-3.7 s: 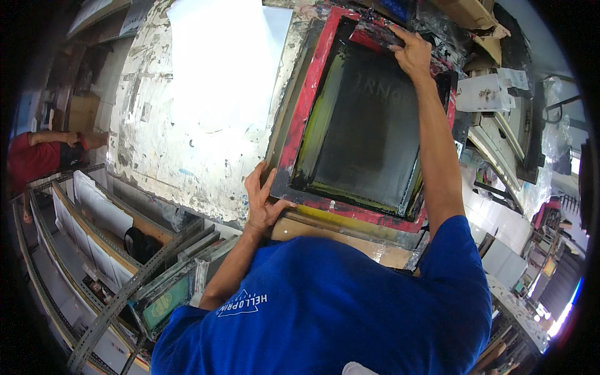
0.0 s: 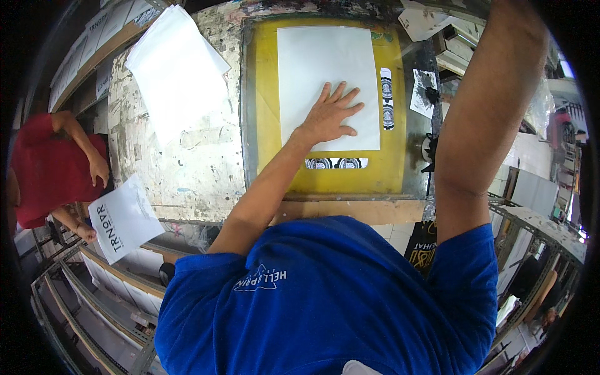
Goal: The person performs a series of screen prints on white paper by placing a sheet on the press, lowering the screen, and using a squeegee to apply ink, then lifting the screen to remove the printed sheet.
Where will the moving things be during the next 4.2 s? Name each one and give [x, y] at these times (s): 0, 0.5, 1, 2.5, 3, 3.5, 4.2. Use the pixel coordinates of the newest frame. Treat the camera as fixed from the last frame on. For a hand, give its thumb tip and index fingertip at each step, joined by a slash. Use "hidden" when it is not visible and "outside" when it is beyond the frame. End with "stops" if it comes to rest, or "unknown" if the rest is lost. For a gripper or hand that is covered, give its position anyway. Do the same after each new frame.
red screen printing frame: hidden hidden hidden [328, 90] [331, 95] [331, 83] [348, 54]
red ink-stained squeegee: hidden hidden hidden [330, 12] [328, 6] [325, 1] [325, 1]
white paper sheet: [328, 87] [334, 94] [334, 100] hidden hidden hidden [337, 127]
left hand: [354, 135]/[362, 106] [362, 145]/[370, 117] [346, 116]/[314, 66] [287, 186]/[259, 159] [286, 187]/[256, 161] [257, 160]/[222, 140] [300, 146]/[290, 144]

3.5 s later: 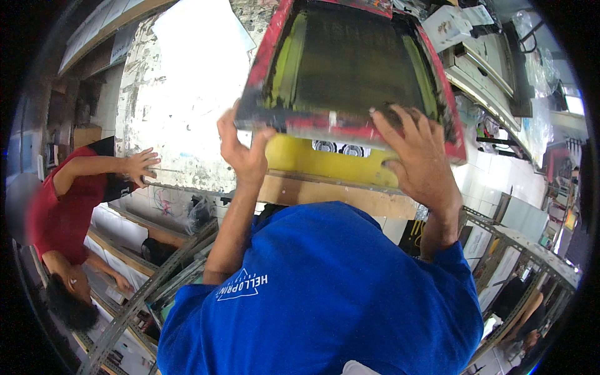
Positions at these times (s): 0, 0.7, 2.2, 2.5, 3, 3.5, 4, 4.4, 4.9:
red screen printing frame: [352, 66] [374, 38] [346, 81] stops
white paper sheet: hidden [347, 112] [131, 136] stops
small black wiping wad: hidden hidden [439, 103] [433, 102] [389, 118] [341, 117] [360, 127] [291, 111] [303, 91]
left hand: [270, 128]/[240, 104] [306, 131]/[298, 128] [266, 155]/[253, 135] [273, 157]/[251, 133] [280, 156]/[257, 131] [289, 153]/[260, 129] [289, 153]/[260, 129] [288, 152]/[260, 129] [284, 154]/[259, 130]
right hand: [394, 146]/[378, 99] [427, 99]/[424, 47] [446, 106]/[448, 97] [438, 106]/[437, 100] [387, 123]/[388, 111] [340, 120]/[343, 113] [358, 129]/[361, 124] [302, 117]/[302, 110] [311, 97]/[313, 92]

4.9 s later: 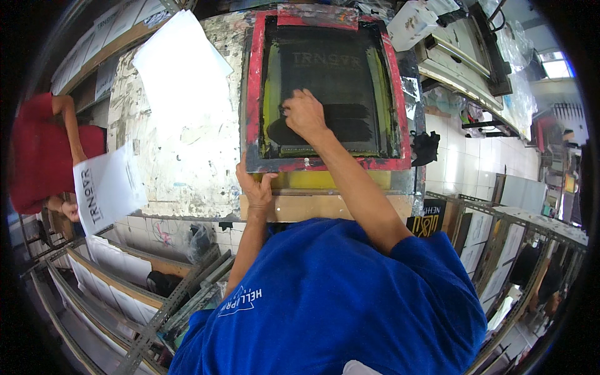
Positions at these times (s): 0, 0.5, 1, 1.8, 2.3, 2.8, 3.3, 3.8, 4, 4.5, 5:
red screen printing frame: [324, 91] [326, 93] [328, 93] [347, 76] [335, 79] [329, 84] [331, 84] [332, 78] [334, 79] [338, 83] [334, 83]
small black wiping wad: [285, 109] [411, 75] hidden hidden hidden hidden hidden hidden hidden hidden hidden
black rag: [425, 148] [428, 145] [431, 142] [424, 185] [386, 169] [387, 170] [387, 170] [388, 171] [380, 168] [390, 170] [375, 168]
left hand: [274, 172]/[248, 152] [270, 176]/[245, 155] [253, 167]/[233, 151] [240, 126]/[220, 113] [264, 154]/[219, 127] [268, 164]/[227, 139] [273, 165]/[231, 140] [255, 148]/[215, 123] [256, 142]/[216, 118] [259, 146]/[217, 121] [256, 150]/[218, 127]
right hand: [293, 113]/[294, 108] [408, 78]/[408, 72] [418, 147]/[426, 135] [440, 165]/[437, 159] [397, 152]/[391, 141] [318, 103]/[297, 100] [327, 104]/[305, 101] [395, 144]/[381, 143] [380, 160]/[395, 149] [396, 166]/[400, 154] [371, 177]/[381, 161]

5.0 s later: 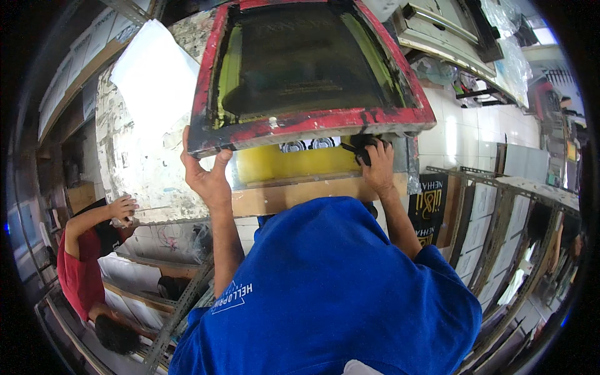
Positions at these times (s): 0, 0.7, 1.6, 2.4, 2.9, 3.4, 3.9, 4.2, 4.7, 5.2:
red screen printing frame: [302, 66] [297, 66] [301, 70] [302, 36] [304, 36] [280, 28] [268, 5] [269, 4] outside [292, 2]
white paper sheet: hidden hidden hidden hidden hidden hidden [162, 98] [206, 98] [295, 85] [303, 90]
black rag: [364, 148] hidden hidden [407, 124] [411, 108] stops
left hand: [230, 146]/[190, 129] [244, 159]/[205, 139] [234, 155]/[192, 138] [191, 99]/[156, 87] [195, 102]/[158, 88] [167, 111]/[142, 90] [189, 83]/[180, 82] [234, 102]/[224, 95] [318, 111]/[311, 85] [328, 124]/[321, 95]
right hand: [361, 158]/[369, 141] [307, 95]/[286, 89] [417, 105]/[407, 92] [414, 116]/[426, 101] [405, 133]/[405, 115] [400, 77]/[451, 36] [402, 32]/outside [401, 25]/outside [394, 21]/outside [393, 26]/outside

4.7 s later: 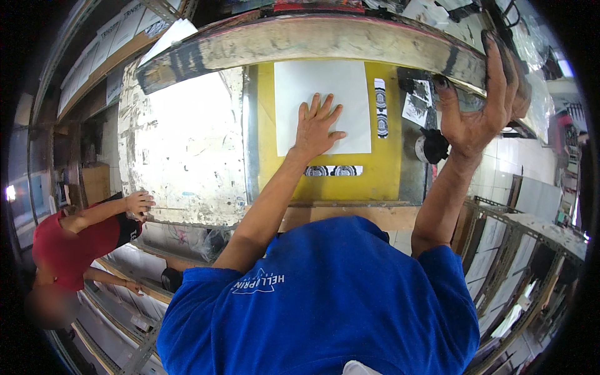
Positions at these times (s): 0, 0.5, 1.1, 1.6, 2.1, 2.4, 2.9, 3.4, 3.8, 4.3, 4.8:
red screen printing frame: [328, 33] [332, 37] [332, 57] [324, 96] stops
red ink-stained squeegee: [317, 7] [317, 7] [317, 7] [317, 7] [325, 17] [324, 18] [321, 28] [328, 18] [357, 70] [327, 155] [333, 157]
white paper sheet: [322, 106] [330, 112] [334, 124] hidden hidden hidden hidden hidden hidden hidden hidden
left hand: [343, 135]/[339, 108] [351, 149]/[347, 120] [339, 143]/[321, 109] [279, 186]/[243, 164] [294, 192]/[257, 170] [295, 192]/[257, 168] [295, 192]/[257, 169] [294, 191]/[257, 168] [290, 187]/[255, 164] stops
right hand: [434, 72]/[486, 37] [432, 77]/[483, 43] [440, 104]/[475, 68] [383, 152]/[395, 117] [324, 20]/outside [326, 23]/[314, 10] [326, 34]/[312, 22] [333, 20]/[322, 6] [368, 78]/[364, 54] [345, 154]/[325, 129] [341, 161]/[319, 132]

